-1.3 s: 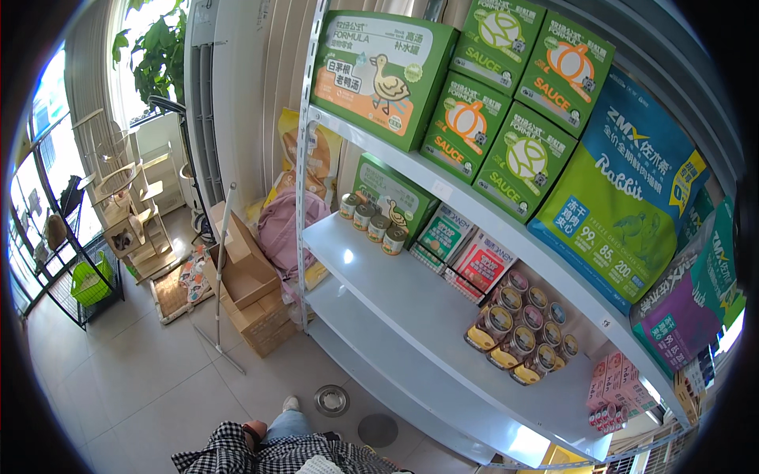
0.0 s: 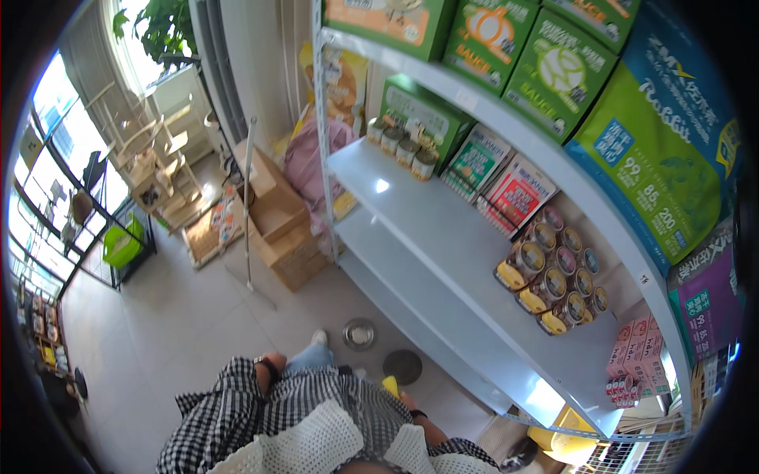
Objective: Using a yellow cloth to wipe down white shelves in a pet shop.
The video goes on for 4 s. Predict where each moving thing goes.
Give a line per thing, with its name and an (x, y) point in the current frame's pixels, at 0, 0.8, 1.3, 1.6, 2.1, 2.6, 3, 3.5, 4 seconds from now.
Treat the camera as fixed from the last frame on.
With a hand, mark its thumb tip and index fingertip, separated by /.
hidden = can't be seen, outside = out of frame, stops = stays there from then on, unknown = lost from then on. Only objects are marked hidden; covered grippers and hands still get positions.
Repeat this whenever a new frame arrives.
yellow cloth: (390, 385) (394, 386) (396, 387) (395, 391) (396, 400) (411, 392) (446, 332) (395, 266) (363, 232)
left hand: (286, 366)/(281, 366) (278, 365)/(277, 365) (283, 363)/(281, 364) (280, 363)/(279, 363) (282, 368)/(281, 369) (277, 366)/(278, 368) (279, 378)/(281, 381) (267, 398)/(268, 402) (263, 403)/(262, 408)

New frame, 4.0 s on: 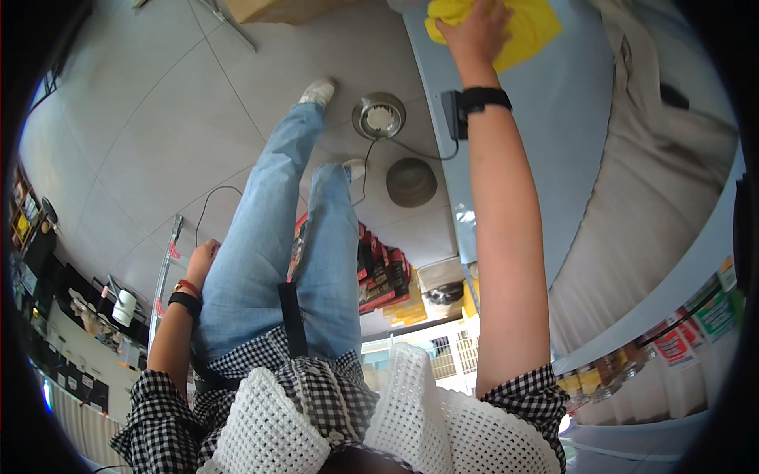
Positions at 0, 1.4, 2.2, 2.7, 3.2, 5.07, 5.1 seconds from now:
yellow cloth: (498, 26) (462, 105) (476, 227) (496, 249) (495, 276) (467, 289) (463, 293)
left hand: (218, 247)/(218, 248) (186, 208)/(185, 205) (373, 158)/(382, 158) (462, 239)/(489, 242) (475, 215)/(521, 222) (486, 193)/(510, 192) (486, 189)/(509, 190)
right hand: (445, 14)/outside (465, 97)/(492, 77) (481, 235)/(500, 230) (482, 249)/(495, 248) (486, 276)/(497, 277) (453, 294)/(461, 291) (449, 298)/(456, 296)

